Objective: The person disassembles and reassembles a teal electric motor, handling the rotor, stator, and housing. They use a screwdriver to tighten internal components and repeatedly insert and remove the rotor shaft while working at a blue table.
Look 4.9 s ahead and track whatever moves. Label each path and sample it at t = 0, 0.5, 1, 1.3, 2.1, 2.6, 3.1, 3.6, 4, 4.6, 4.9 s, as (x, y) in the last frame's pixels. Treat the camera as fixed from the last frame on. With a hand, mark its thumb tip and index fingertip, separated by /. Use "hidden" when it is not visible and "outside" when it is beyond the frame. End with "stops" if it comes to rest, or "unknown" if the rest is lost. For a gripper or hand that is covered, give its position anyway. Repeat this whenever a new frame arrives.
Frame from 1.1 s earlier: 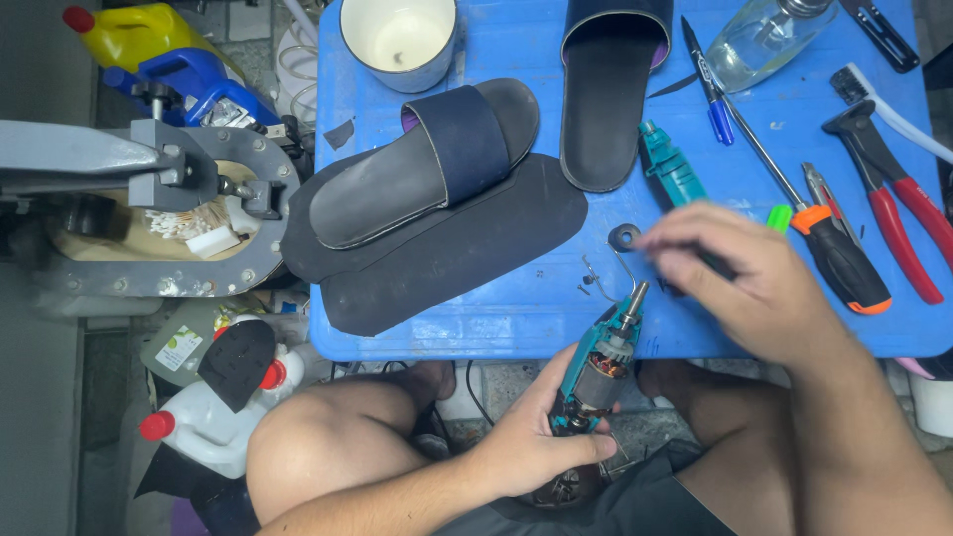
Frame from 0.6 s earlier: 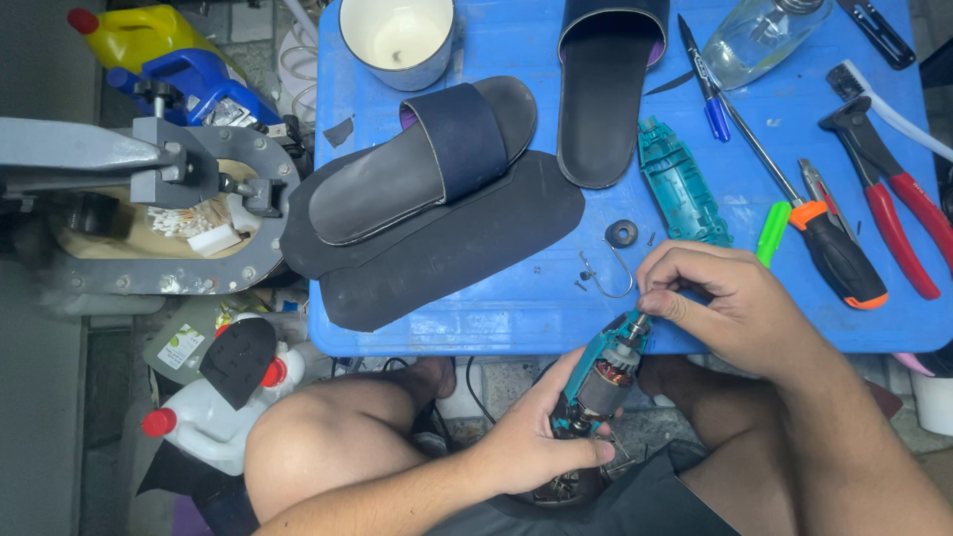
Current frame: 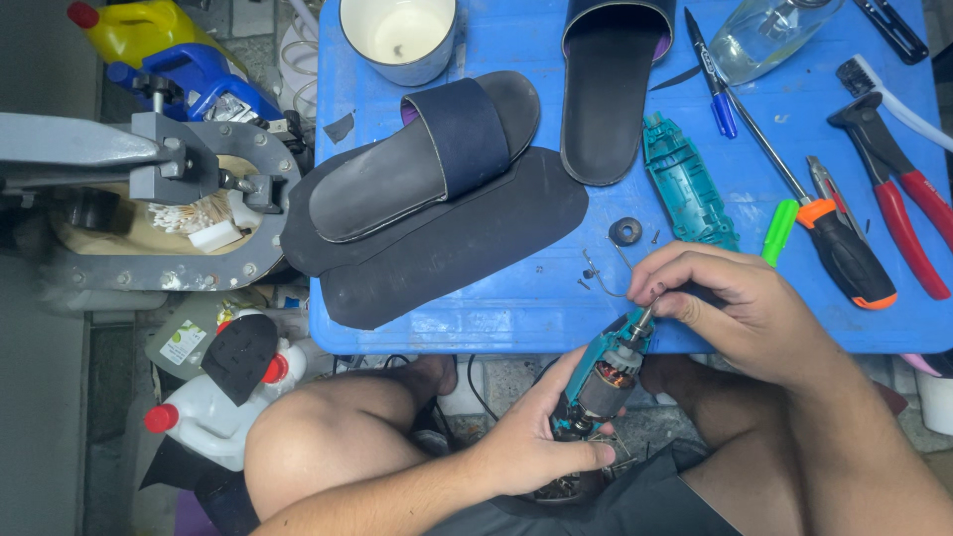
teal rotary tool body with exposed motor: (603, 384) (606, 390) (607, 390) (607, 392) (573, 359) (581, 370) (585, 369) (588, 373) stops
green-handled screwdriver: (777, 238) (777, 238) (777, 238) (777, 238) (777, 238) (814, 236) (686, 410) (653, 430) (655, 431) (667, 432) (652, 435)
left hand: (610, 457)/(607, 343) (615, 462)/(612, 345) (614, 466)/(615, 346) (614, 467)/(616, 348) (539, 364)/(575, 326) (552, 380)/(579, 324) (559, 381)/(576, 321) (562, 377)/(578, 326) stops
right hand: (657, 306)/(646, 299) (647, 313)/(671, 309) (661, 314)/(658, 306) (649, 316)/(671, 317) (795, 243)/(803, 228) (794, 256)/(820, 223) (672, 415)/(691, 380) (625, 421)/(654, 405) (624, 412)/(656, 404) (633, 410)/(661, 401) (625, 417)/(645, 412)

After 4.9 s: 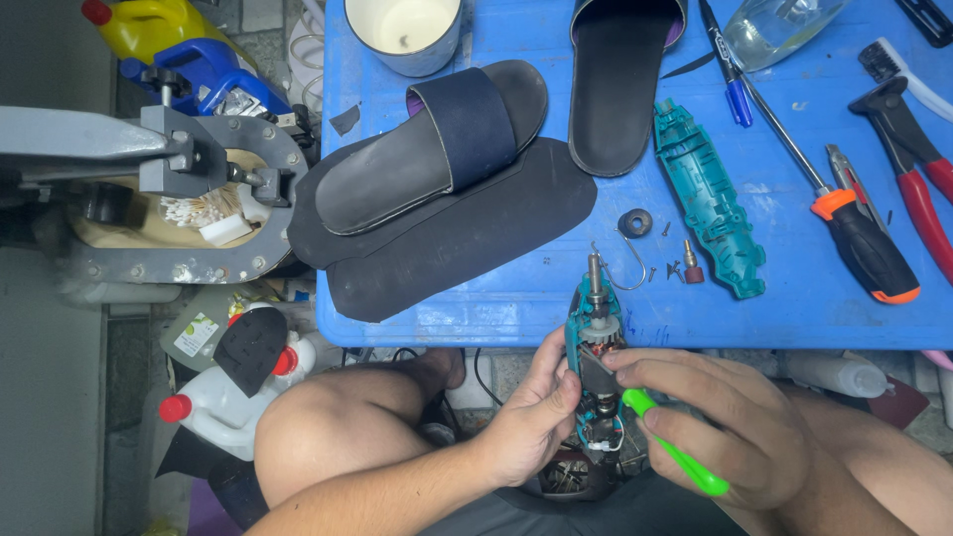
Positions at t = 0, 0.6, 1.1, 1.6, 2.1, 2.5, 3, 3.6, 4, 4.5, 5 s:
teal rotary tool body with exposed motor: (599, 369) (604, 377) (602, 375) (604, 373) (604, 371) (608, 375) (596, 361) (605, 391) (607, 397) (607, 400) (572, 355)
green-handled screwdriver: (663, 429) (707, 425) (670, 412) (681, 416) (675, 389) (708, 382) (867, 331) (735, 315) (729, 328) (715, 321) (779, 197)
left hand: (571, 371)/(592, 322) (574, 376)/(604, 330) (571, 370)/(600, 331) (571, 369)/(604, 332) (573, 368)/(603, 331) (570, 369)/(617, 338) (564, 356)/(601, 324) (579, 377)/(618, 353) (583, 381)/(624, 359) (583, 383)/(624, 359) (530, 335)/(586, 328)
right hand: (635, 411)/(655, 406) (674, 425)/(689, 404) (643, 408)/(662, 384) (647, 409)/(671, 389) (641, 392)/(676, 360) (673, 379)/(706, 347) (804, 337)/(816, 323) (685, 318)/(674, 308) (684, 329)/(680, 321) (682, 318)/(680, 315) (767, 212)/(803, 164)

